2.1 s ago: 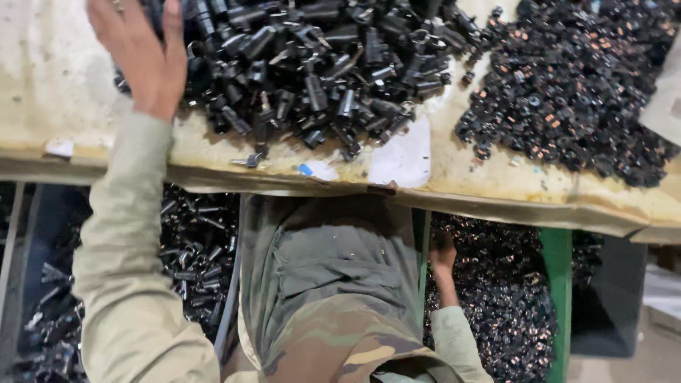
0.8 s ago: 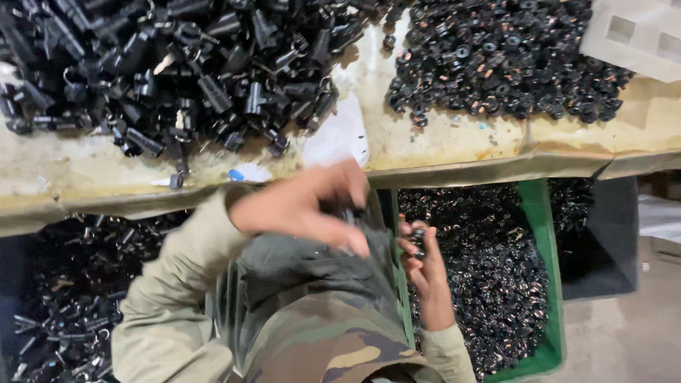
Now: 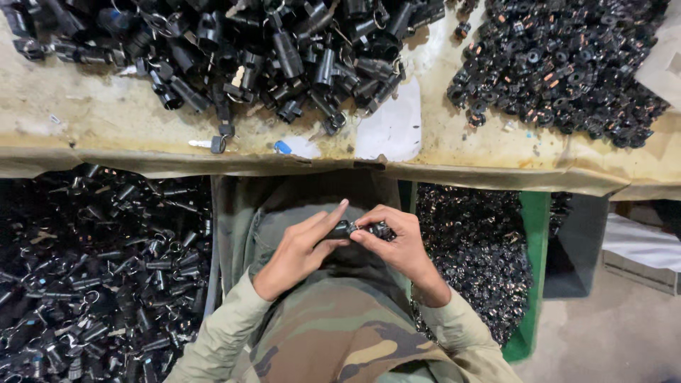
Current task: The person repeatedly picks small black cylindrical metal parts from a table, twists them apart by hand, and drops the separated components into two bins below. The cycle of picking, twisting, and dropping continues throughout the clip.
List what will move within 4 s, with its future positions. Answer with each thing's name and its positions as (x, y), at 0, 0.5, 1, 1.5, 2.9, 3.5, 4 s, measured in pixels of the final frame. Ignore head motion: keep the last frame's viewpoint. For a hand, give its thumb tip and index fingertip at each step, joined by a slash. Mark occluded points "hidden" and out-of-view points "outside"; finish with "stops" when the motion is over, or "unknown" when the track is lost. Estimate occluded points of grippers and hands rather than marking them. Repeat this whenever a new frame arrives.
black lock cylinder: (339, 229) (341, 229) (337, 258) hidden hidden hidden hidden
black lock cylinder: hidden hidden hidden hidden (360, 204) (330, 231) (129, 215)
handful of small black contact inserts: (379, 230) (376, 231) (374, 256) hidden hidden hidden hidden
handful of small black contact inserts: hidden hidden hidden (470, 35) (370, 231) (364, 235) (371, 228)
left hand: (339, 245)/(346, 202) (337, 246)/(347, 202) (339, 267)/(349, 224) (175, 234)/(161, 226) (358, 223)/(373, 182) (333, 248)/(330, 207) (200, 223)/(189, 213)
right hand: (358, 235)/(364, 225) (356, 232)/(362, 221) (347, 253)/(349, 247) (463, 45)/(466, 15) (369, 223)/(362, 216) (347, 233)/(347, 223) (370, 217)/(352, 207)

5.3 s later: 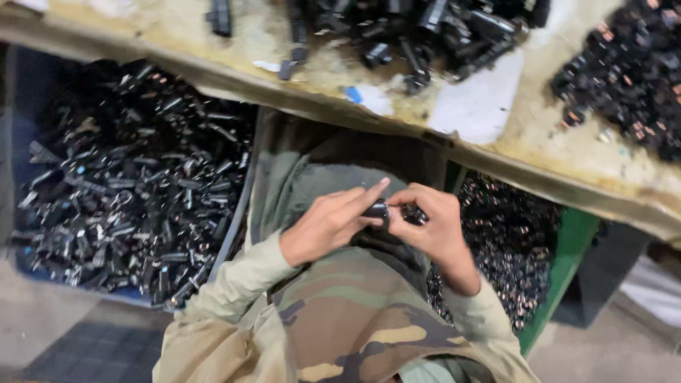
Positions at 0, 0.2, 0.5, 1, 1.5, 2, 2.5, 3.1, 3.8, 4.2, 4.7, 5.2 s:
black lock cylinder: (376, 210) (374, 217) (256, 161) hidden hidden hidden hidden hidden hidden hidden hidden hidden
black lock cylinder: (220, 17) (220, 17) (220, 17) (214, 2) (366, 191) (378, 210) hidden hidden hidden hidden hidden hidden
black lock cylinder: (298, 30) (298, 30) (298, 30) (298, 30) (298, 30) (298, 30) (298, 30) (353, 134) (378, 212) (374, 221) hidden hidden
handful of small black contact inserts: (413, 215) (413, 219) (407, 205) (413, 217) (422, 207) (415, 211) (417, 205) (418, 221) (416, 214) (406, 219) (402, 201) (426, 199)
left hand: (366, 221)/(383, 175) (372, 231)/(382, 188) (280, 166)/(268, 149) (232, 14)/outside (374, 209)/(384, 161) (374, 228)/(387, 183) (263, 103)/(238, 84) (346, 153)/(345, 101) (373, 224)/(388, 174) (372, 230)/(387, 190) (230, 108)/(215, 82) outside
right hand: (389, 209)/(392, 200) (384, 215)/(386, 208) (405, 192)/(392, 179) (422, 208)/(407, 192) (403, 209)/(405, 196) (391, 211)/(393, 203) (410, 201)/(404, 192) (423, 209)/(409, 203) (390, 205)/(392, 195) (386, 218)/(389, 217) (402, 201)/(391, 185) (433, 202)/(424, 183)

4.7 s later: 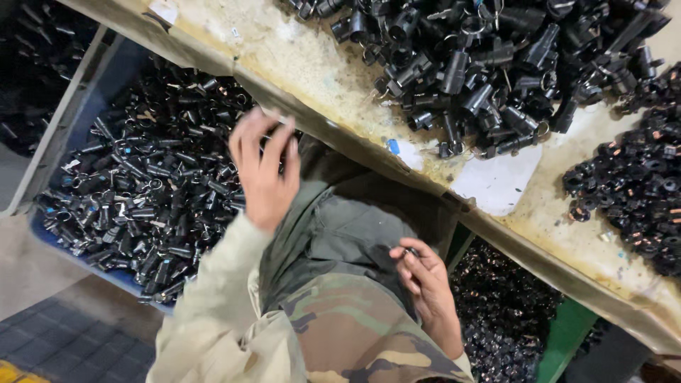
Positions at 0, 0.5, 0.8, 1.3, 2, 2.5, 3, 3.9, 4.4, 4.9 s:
black lock cylinder: hidden (287, 26) (389, 227) (401, 247) hidden hidden hidden hidden hidden hidden
black lock cylinder: hidden hidden hidden hidden hidden (352, 32) (406, 237) (386, 246) (388, 242) (353, 240)
handful of small black contact inserts: (411, 254) (432, 259) (423, 260) (431, 251) (412, 266) (421, 271) (433, 243) (420, 261) (416, 260) (392, 250)
left hand: (287, 135)/(284, 112) (304, 52)/(281, 23) (390, 245)/(397, 208) (389, 256)/(410, 222) (315, 139)/(310, 120) (364, 52)/(345, 29) (396, 254)/(422, 218) (380, 261)/(405, 228) (379, 255)/(406, 224) (368, 249)/(365, 226)
right hand: (411, 254)/(403, 237) (439, 263)/(433, 243) (425, 251)/(424, 237) (415, 245)/(419, 237) (412, 266)/(403, 255) (423, 269)/(414, 255) (433, 244)/(438, 240) (400, 259)/(401, 248) (400, 248)/(405, 242) (376, 238)/(374, 229)

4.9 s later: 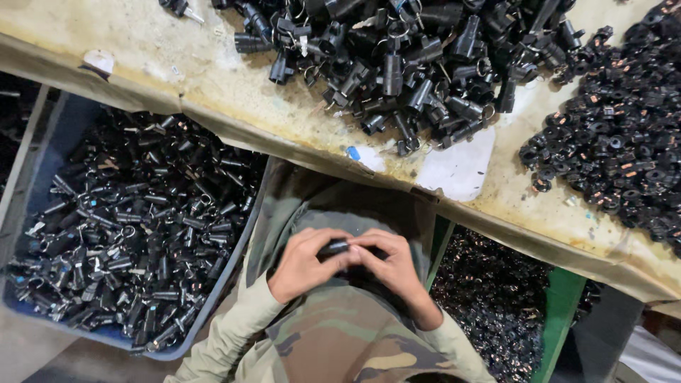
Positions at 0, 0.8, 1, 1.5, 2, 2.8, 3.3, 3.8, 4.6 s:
black lock cylinder: (280, 67) (278, 59) (263, 67) (389, 241) (375, 248) hidden hidden hidden hidden
handful of small black contact inserts: (375, 252) (395, 244) (412, 261) (413, 237) (399, 251) hidden hidden hidden hidden
left hand: (349, 256)/(343, 233) (293, 66)/(267, 55) (285, 79)/(262, 56) (383, 256)/(398, 213) (367, 259)/(380, 218) (326, 216)/(302, 187) outside (462, 372)/outside outside
right hand: (357, 243)/(354, 235) (391, 255)/(392, 237) (412, 263)/(407, 249) (406, 243)/(414, 235) (390, 249)/(393, 243) (451, 133)/(468, 125) unknown

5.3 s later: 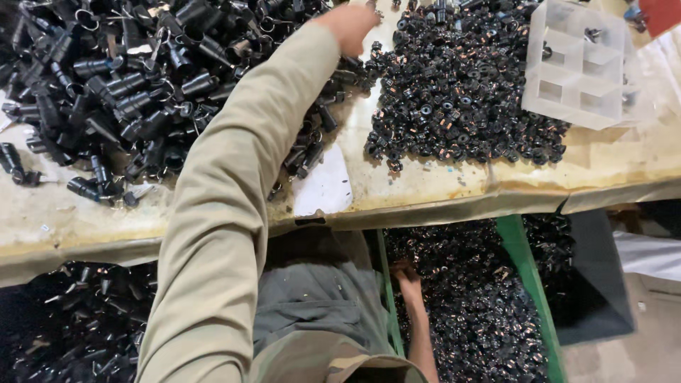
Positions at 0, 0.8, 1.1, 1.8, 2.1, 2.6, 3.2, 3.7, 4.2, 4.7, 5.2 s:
black lock cylinder: hidden (334, 100) (319, 151) (281, 281) (287, 297) (180, 307) hidden hidden hidden hidden hidden
black lock cylinder: hidden hidden hidden hidden hidden hidden (210, 181) (298, 291) (294, 305) hidden hidden
black lock cylinder: hidden hidden hidden hidden hidden hidden (257, 208) (257, 208) (257, 208) (262, 207) (268, 251)
handful of small black contact inserts: hidden (409, 271) (408, 274) (313, 273) (320, 290) (338, 295) (339, 292) (336, 286) (332, 291) (335, 289) (328, 291)
left hand: (382, 50)/(412, 15) (343, 120)/(347, 96) unknown
right hand: (391, 258)/(387, 255) (422, 243)/(410, 237) (417, 264)/(406, 259) (295, 282)/(299, 271) (303, 297)/(304, 290) (329, 270)/(319, 270) (339, 292)/(333, 287) (314, 293)/(321, 283) (309, 293)/(305, 288) (333, 286)/(322, 281) (335, 292)/(325, 280)

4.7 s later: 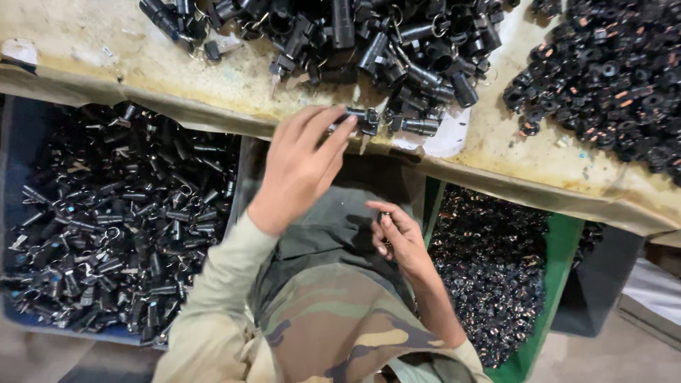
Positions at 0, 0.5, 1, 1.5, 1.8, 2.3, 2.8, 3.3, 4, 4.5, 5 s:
black lock cylinder: (356, 116) (368, 179) (358, 224) (283, 189) hidden hidden hidden hidden hidden hidden hidden
black lock cylinder: (339, 76) (339, 76) (339, 76) (339, 76) (339, 76) (346, 194) (348, 218) (323, 202) hidden hidden hidden
black lock cylinder: (297, 39) (297, 39) (297, 39) (297, 39) (297, 39) (297, 39) (297, 39) (297, 39) (265, 137) (334, 218) (331, 223)
handful of small black contact inserts: (384, 223) (377, 223) (393, 225) (370, 214) (374, 229) (396, 238) (388, 226) (381, 214) (400, 237) (378, 207) (377, 224)
left hand: (331, 152)/(339, 127) (376, 217)/(367, 173) (355, 236)/(365, 190) (295, 191)/(291, 176) (315, 148)/(314, 131) (347, 203)/(346, 174) (346, 235)/(357, 190) (323, 211)/(318, 184) (303, 145)/(292, 111) (347, 235)/(354, 190) (343, 237)/(350, 191)
right hand: (384, 221)/(372, 211) (385, 228)/(376, 211) (369, 226)/(371, 216) (381, 211)/(368, 204) (383, 224)/(365, 221) (401, 229)/(386, 224) (362, 228)/(362, 216) (376, 211)/(371, 200) (409, 238)/(393, 223) (379, 217)/(380, 197) (362, 221)/(365, 214)

